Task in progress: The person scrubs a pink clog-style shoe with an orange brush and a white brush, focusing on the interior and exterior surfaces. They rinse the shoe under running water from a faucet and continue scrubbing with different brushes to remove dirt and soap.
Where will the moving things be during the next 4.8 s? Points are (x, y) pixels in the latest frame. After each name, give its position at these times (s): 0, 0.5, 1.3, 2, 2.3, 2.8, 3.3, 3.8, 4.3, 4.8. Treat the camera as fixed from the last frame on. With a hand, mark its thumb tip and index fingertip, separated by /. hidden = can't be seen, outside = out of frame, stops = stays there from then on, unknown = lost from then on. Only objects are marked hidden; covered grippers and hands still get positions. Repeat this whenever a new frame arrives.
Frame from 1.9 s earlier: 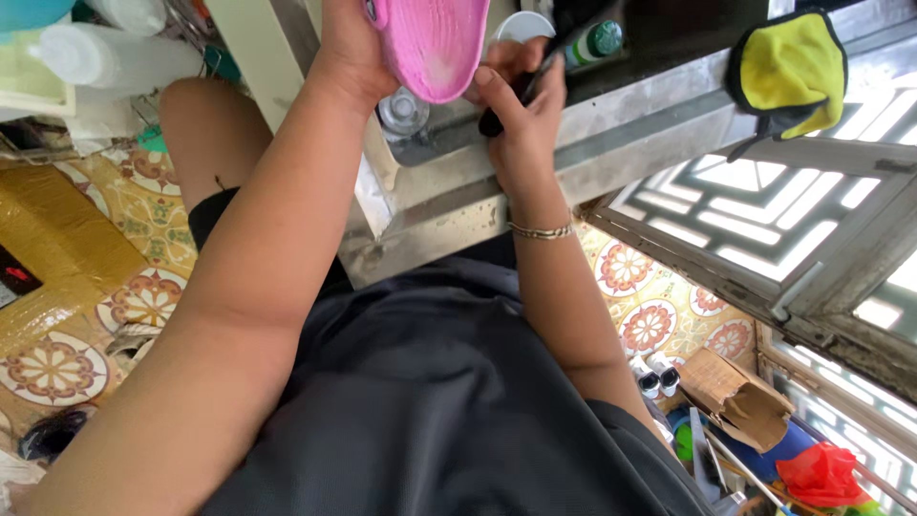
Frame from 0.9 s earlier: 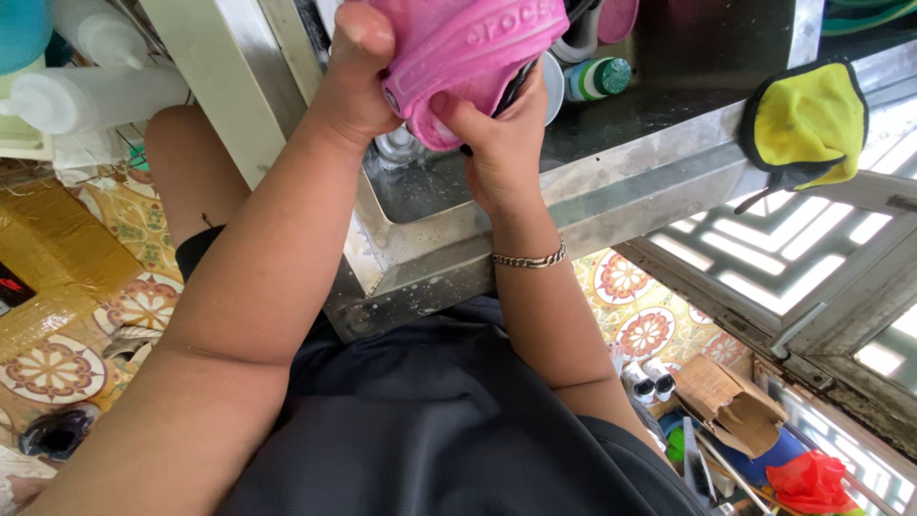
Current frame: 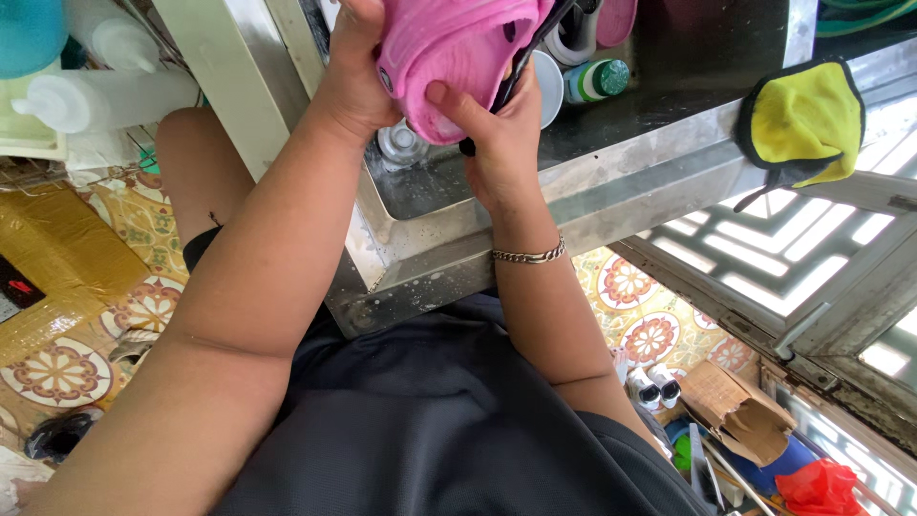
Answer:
pink clog: (456, 54) (399, 47) (439, 77) (471, 104) (479, 110) (468, 94) (394, 60) (349, 18) (399, 18) (453, 105)
black scrub brush: (524, 60) (616, 67) (463, 134) (508, 123) (517, 134) (491, 131) (581, 61) (569, 57) (554, 51) (470, 156)
left hand: (361, 21)/outside outside (374, 27)/(464, 13) (419, 41)/(485, 29) (439, 47)/(499, 45) (443, 57)/(490, 28) outside outside outside (369, 39)/(483, 44)
right hand: (440, 101)/(476, 37) (544, 145)/(556, 138) (486, 166)/(487, 136) (487, 165)/(491, 135) (487, 174)/(486, 154) (490, 157)/(491, 137) (546, 131)/(565, 86) outside (554, 146)/(559, 106) (486, 205)/(493, 167)

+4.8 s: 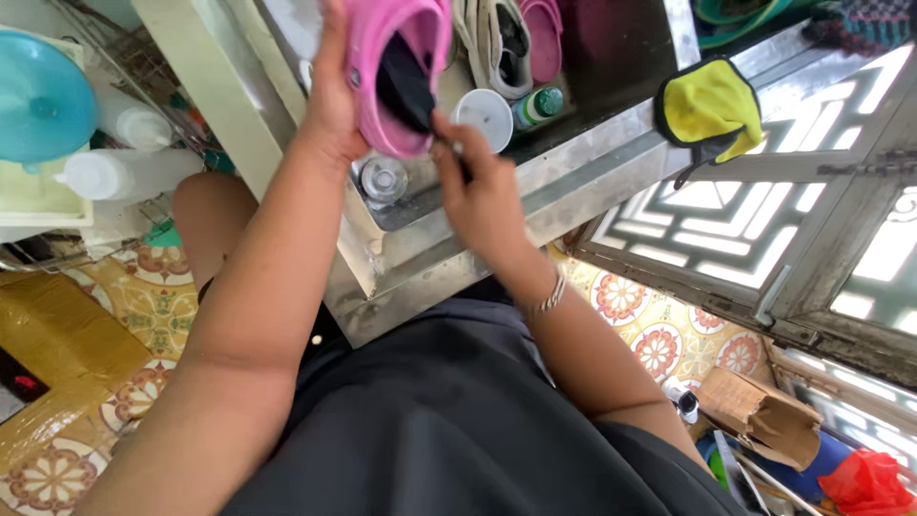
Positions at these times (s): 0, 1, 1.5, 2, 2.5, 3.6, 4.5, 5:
pink clog: (398, 60) (407, 63) (421, 78) (406, 68) (455, 60) (425, 81) (419, 78) (405, 76)
black scrub brush: (418, 100) (414, 106) (448, 93) (416, 106) (446, 89) hidden hidden (417, 141)
left hand: (330, 7)/(413, 17) (354, 32)/(417, 28) (386, 34)/(430, 31) (352, 24)/(419, 32) (375, 44)/(415, 24) (389, 48)/(427, 31) (372, 44)/(405, 34) (350, 54)/(390, 50)
right hand: (437, 138)/(438, 109) (427, 136)/(427, 110) (453, 127)/(453, 97) (431, 146)/(428, 112) (464, 142)/(452, 87) (428, 140)/(432, 122) (457, 145)/(453, 135) (439, 152)/(439, 129)

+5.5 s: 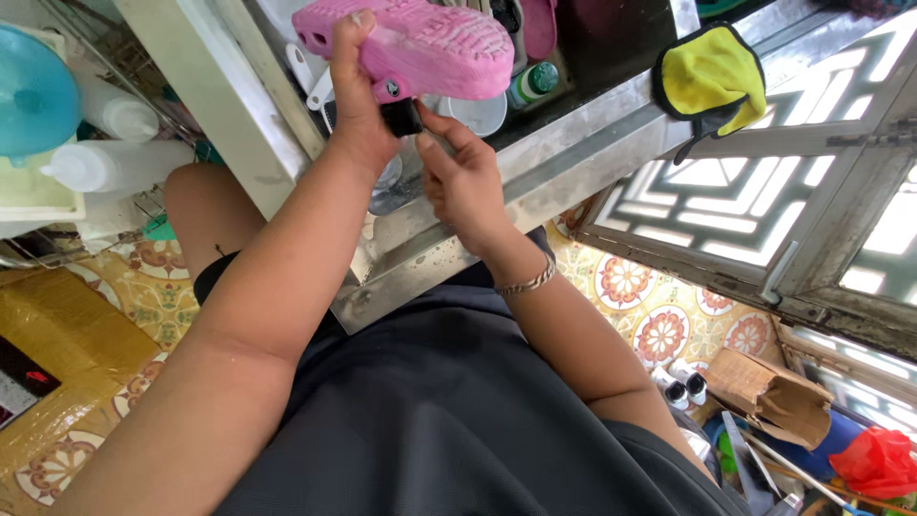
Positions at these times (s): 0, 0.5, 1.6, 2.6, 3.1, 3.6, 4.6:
pink clog: (408, 47) (319, 2) outside outside outside outside outside
black scrub brush: (410, 120) (397, 99) (393, 28) stops
left hand: (360, 16)/(396, 14) outside outside outside outside outside outside
right hand: (423, 135)/(416, 107) (430, 106)/(421, 82) outside outside outside outside outside

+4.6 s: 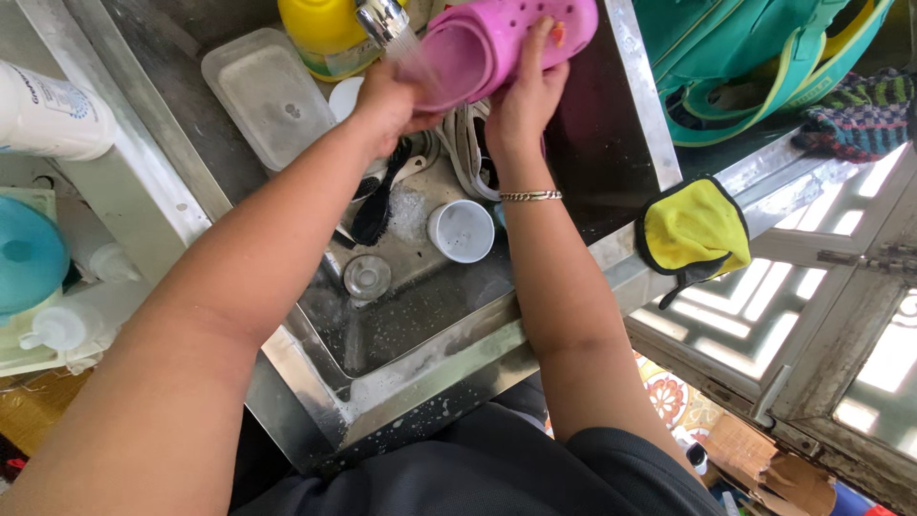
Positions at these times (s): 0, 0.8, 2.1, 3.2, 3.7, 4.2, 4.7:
pink clog: (494, 46) (441, 81) (444, 80) (416, 110) (449, 76) (441, 82) (443, 80)
left hand: (421, 84)/(427, 66) (394, 61)/(419, 81) (394, 64)/(420, 69) (379, 74)/(394, 73) (393, 83)/(396, 69) (400, 104)/(391, 69) (395, 85)/(395, 70)
right hand: (547, 30)/(533, 24) (450, 57)/(442, 50) (485, 56)/(473, 41) (468, 71)/(408, 76) (492, 65)/(449, 51) (499, 63)/(455, 51) (495, 54)/(468, 50)

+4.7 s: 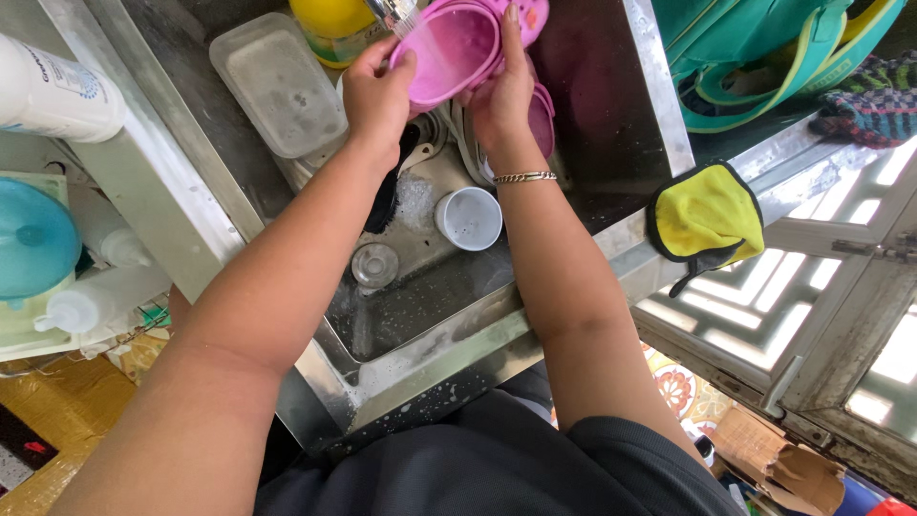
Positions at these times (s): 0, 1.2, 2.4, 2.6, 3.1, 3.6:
pink clog: (461, 46) (401, 164) (739, 82) (678, 94) stops
pink clog with charms: (540, 115) (540, 115) (540, 115) (540, 115) (514, 90) (526, 87)
left hand: (410, 52)/(409, 36) (421, 94)/(444, 90) (304, 268)/(284, 276) (317, 278)/(301, 283) (308, 282)/(294, 291) (324, 253)/(318, 249)
right hand: (516, 16)/(487, 14) (405, 236)/(508, 202) (728, 88)/(809, 60) (667, 92)/(725, 57) (497, 83)/(491, 72) (552, 69)/(581, 35)

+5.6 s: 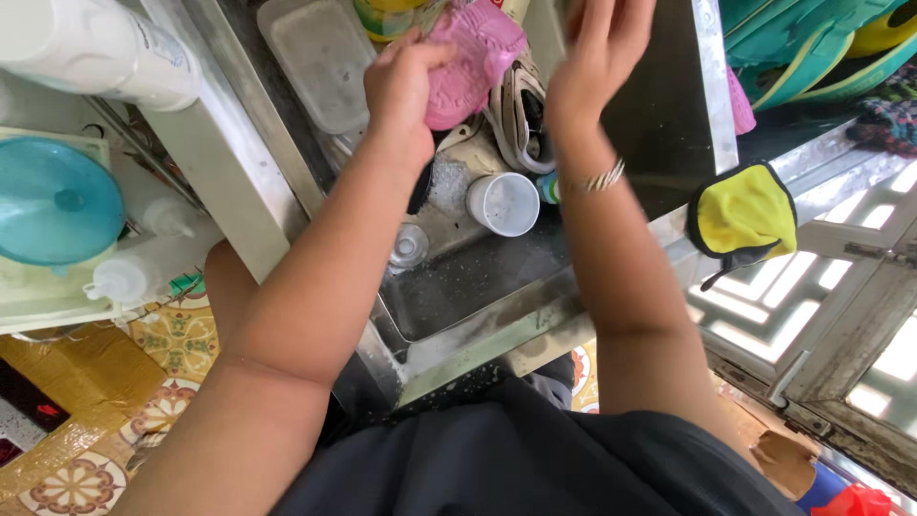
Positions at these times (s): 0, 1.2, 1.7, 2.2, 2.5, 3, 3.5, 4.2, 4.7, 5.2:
pink clog with charms: (466, 60) (361, 382) (392, 407) (398, 419) (392, 429) (418, 433) (404, 438) (400, 424) (403, 417) (405, 407)
white scrub brush: hidden (493, 191) (504, 208) (513, 223) (524, 246) (481, 442) (443, 418) (451, 401) (439, 409) (396, 437)
left hand: (447, 50)/(429, 24) (371, 447)/(328, 406) (397, 468)/(346, 440) (408, 483)/(371, 437) (410, 479)/(367, 434) (438, 476)/(414, 430) (414, 465)/(401, 414) (408, 458)/(394, 409) (406, 452)/(393, 400) (404, 450)/(389, 401)
right hand: (597, 17)/(582, 35) (514, 202)/(518, 173) (505, 196)/(509, 185) (528, 211)/(539, 201) (545, 238)/(553, 227) (486, 432)/(499, 399) (459, 409)/(452, 385) (460, 402)/(452, 396) (456, 407)/(447, 382) (436, 433)/(432, 412)

